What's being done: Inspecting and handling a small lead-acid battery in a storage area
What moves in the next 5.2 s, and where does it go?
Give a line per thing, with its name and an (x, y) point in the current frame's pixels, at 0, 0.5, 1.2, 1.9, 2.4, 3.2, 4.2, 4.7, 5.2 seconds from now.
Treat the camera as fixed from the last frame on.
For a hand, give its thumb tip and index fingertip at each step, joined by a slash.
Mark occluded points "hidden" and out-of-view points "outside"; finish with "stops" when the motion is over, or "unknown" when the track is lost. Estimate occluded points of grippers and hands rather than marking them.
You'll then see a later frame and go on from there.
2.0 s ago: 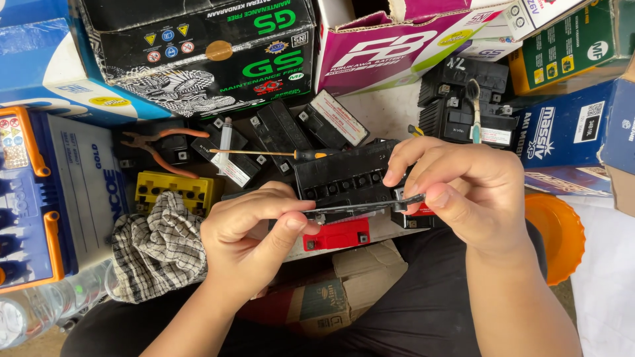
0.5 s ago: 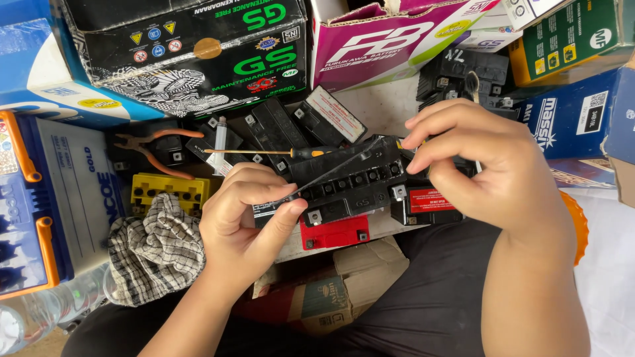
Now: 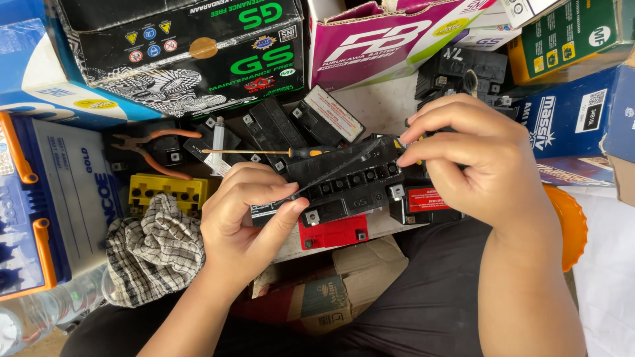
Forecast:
black plastic battery cover strip: (334, 170) (332, 172) (342, 184) stops
left hand: (302, 201)/(291, 191) (307, 202)/(294, 200) (308, 200)/(315, 194) (305, 195)/(316, 177) (304, 193)/(322, 150) (335, 184)/(322, 155) (335, 185)/(322, 156) (342, 188)/(319, 149) (333, 185)/(319, 156)
right hand: (432, 130)/(404, 165) (411, 135)/(402, 131) (390, 166)/(375, 126) (395, 166)/(378, 126) (396, 162)/(371, 107) (387, 164)/(369, 104) (390, 171)/(373, 101) (388, 169)/(371, 95) (378, 168)/(358, 107)

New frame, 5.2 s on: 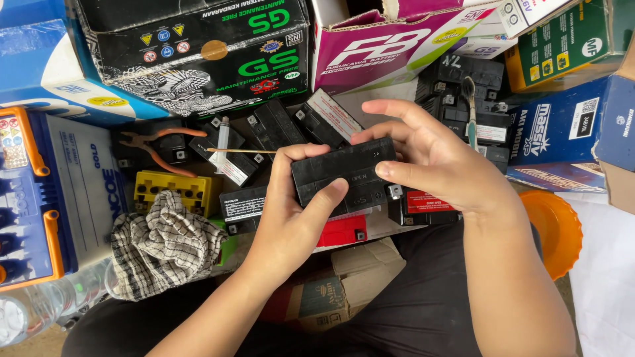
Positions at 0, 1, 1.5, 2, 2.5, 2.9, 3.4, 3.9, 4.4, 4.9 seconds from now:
left hand: (338, 184)/(325, 156) (317, 187)/(330, 151) (319, 189)/(330, 151) (296, 177)/(327, 150) (320, 186)/(329, 153) (322, 185)/(329, 154) (312, 194)/(330, 151) (311, 190)/(329, 151) (299, 193)/(327, 150) (314, 209)/(326, 145)
right hand: (382, 169)/(364, 109) (375, 169)/(351, 135) (376, 170)/(353, 135) (377, 169)/(352, 130) (376, 170)/(353, 128) (381, 170)/(355, 125) (378, 169)/(353, 122) (377, 170)/(353, 126) stops

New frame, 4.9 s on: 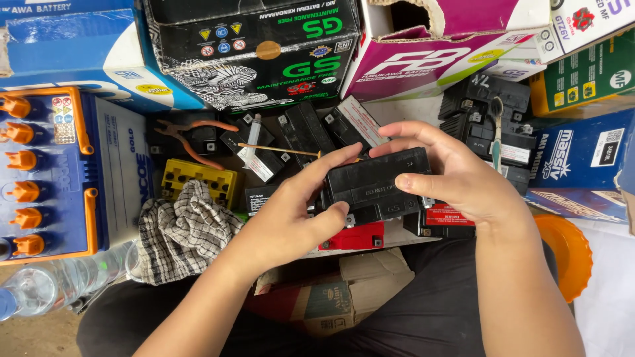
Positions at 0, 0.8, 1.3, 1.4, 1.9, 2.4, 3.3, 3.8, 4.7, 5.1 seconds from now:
left hand: (342, 209)/(359, 148) (337, 201)/(350, 162) (360, 190)/(356, 163) (363, 189)/(358, 164) (373, 188)/(360, 164) (371, 187)/(360, 165) (368, 188)/(362, 167) (367, 187)/(359, 167) (370, 192)/(359, 166) (369, 192)/(357, 169)
right hand: (399, 181)/(381, 134) (414, 178)/(382, 139) (402, 178)/(381, 144) (400, 180)/(381, 145) (394, 182)/(377, 139) (414, 163)/(377, 137) (421, 175)/(379, 146) (412, 179)/(379, 146) (408, 182)/(382, 134) (405, 183)/(380, 133)

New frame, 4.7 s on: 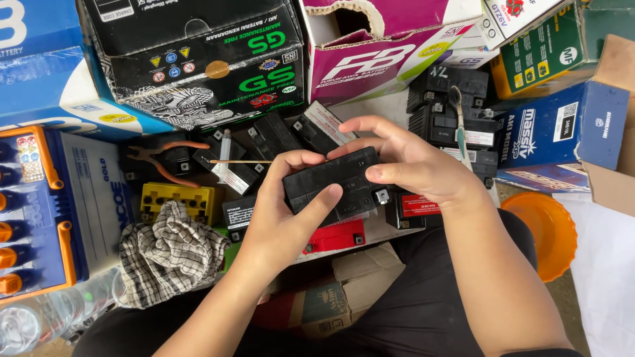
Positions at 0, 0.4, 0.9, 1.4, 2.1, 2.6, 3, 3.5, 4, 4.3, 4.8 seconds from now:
left hand: (334, 188)/(322, 164) (333, 188)/(321, 167) (295, 205)/(302, 168) (299, 202)/(305, 168) (296, 206)/(303, 168) (284, 211)/(298, 165) (285, 208)/(295, 165) (297, 201)/(301, 168) (300, 201)/(304, 167) (297, 203)/(303, 166) (311, 198)/(306, 157)
right hand: (368, 173)/(342, 131) (366, 175)/(340, 130) (366, 174)/(336, 128) (366, 174)/(334, 130) (376, 178)/(340, 123) (377, 178)/(348, 128) (383, 172)/(361, 139) (372, 169)/(351, 146) (371, 171)/(347, 135) (372, 169)/(345, 130) (371, 179)/(346, 138)

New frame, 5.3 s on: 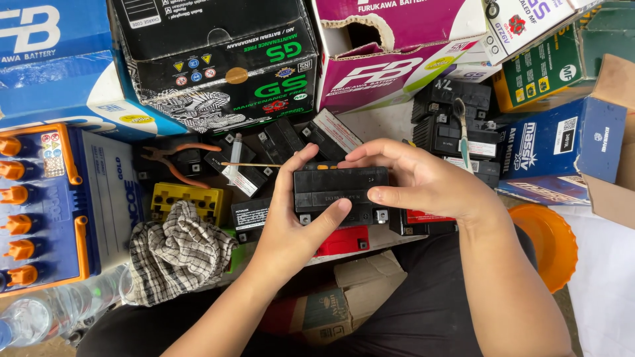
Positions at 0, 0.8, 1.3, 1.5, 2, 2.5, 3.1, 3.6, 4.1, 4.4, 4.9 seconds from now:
left hand: (343, 203)/(316, 151) (334, 197)/(319, 156) (330, 197)/(322, 159) (330, 198)/(321, 160) (332, 197)/(321, 164) (317, 198)/(319, 158) (344, 202)/(311, 154) (317, 196)/(310, 156) (318, 186)/(311, 147) (324, 184)/(303, 156) (320, 167)/(324, 155)
right hand: (372, 194)/(350, 158) (363, 195)/(350, 156) (362, 199)/(341, 155) (376, 189)/(338, 151) (372, 198)/(345, 157) (372, 196)/(345, 152) (364, 199)/(345, 157) (367, 199)/(345, 155) (358, 210)/(338, 168) (348, 218)/(331, 152) (331, 217)/(315, 147)

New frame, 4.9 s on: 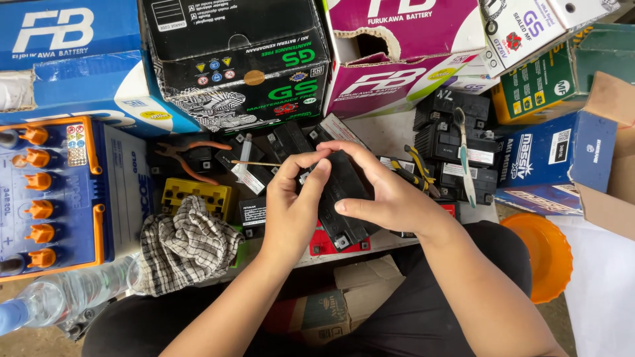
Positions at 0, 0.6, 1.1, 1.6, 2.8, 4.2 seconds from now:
left hand: (325, 164)/(329, 153) (329, 174)/(331, 156) (332, 176)/(333, 150) (331, 176)/(331, 154) stops
right hand: (334, 211)/(321, 145) (356, 229)/(338, 140) (358, 232)/(342, 140) (362, 245)/(344, 141) (375, 232)/(372, 220) (363, 225)/(354, 198)

